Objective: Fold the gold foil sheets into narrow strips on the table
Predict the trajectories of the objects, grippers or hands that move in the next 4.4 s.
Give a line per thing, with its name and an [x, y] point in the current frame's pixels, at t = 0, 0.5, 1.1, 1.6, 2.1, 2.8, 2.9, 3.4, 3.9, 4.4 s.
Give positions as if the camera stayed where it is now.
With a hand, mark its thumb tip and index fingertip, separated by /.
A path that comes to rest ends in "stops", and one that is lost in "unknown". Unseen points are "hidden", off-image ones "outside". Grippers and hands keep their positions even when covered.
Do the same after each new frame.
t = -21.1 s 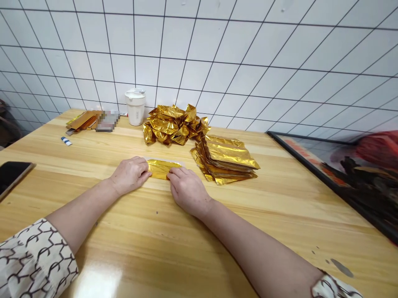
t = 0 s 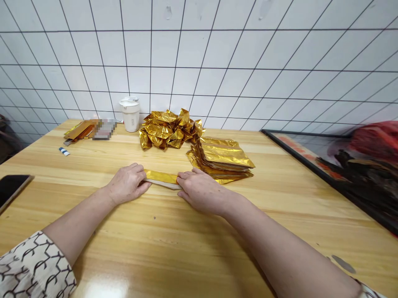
gold foil sheet with pale paper backing: [162, 180] [162, 179] [160, 178] [162, 181] [161, 182] [151, 171] [150, 171] [162, 173] stops
left hand: [147, 180]/[143, 182] [144, 179]/[143, 182] [142, 177]/[143, 182] [141, 178]/[144, 182] [140, 177]/[149, 178] [169, 202]/[159, 192] [166, 194]/[157, 191] [154, 185]/[157, 192] [136, 173]/[144, 178] [164, 204]/[161, 179]
right hand: [178, 192]/[179, 190] [182, 187]/[184, 191] [175, 182]/[177, 188] [176, 179]/[177, 182] [178, 182]/[169, 186] [168, 190]/[155, 186] [167, 193]/[153, 193] [166, 182]/[160, 182] [162, 187]/[160, 188] [164, 186]/[158, 185]

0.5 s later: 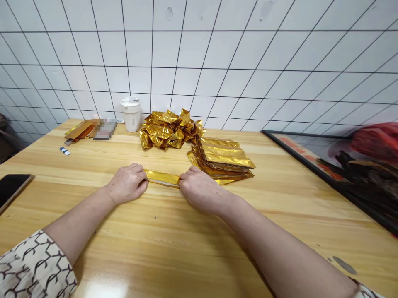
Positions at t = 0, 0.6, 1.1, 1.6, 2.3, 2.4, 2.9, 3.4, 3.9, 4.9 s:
gold foil sheet with pale paper backing: [163, 179] [160, 179] [162, 181] [161, 182] [152, 171] [151, 171] [163, 173] [157, 174] stops
left hand: [144, 179]/[143, 182] [142, 177]/[144, 182] [141, 178]/[145, 182] [141, 177]/[149, 178] [169, 203]/[159, 192] [167, 194]/[158, 191] [154, 185]/[157, 192] [136, 173]/[145, 178] [164, 204]/[162, 179] [162, 202]/[158, 174]
right hand: [183, 187]/[184, 192] [176, 183]/[177, 188] [177, 180]/[178, 182] [178, 182]/[170, 186] [168, 190]/[155, 186] [168, 193]/[154, 193] [167, 182]/[160, 182] [162, 188]/[160, 188] [164, 186]/[159, 185] [157, 196]/[155, 175]

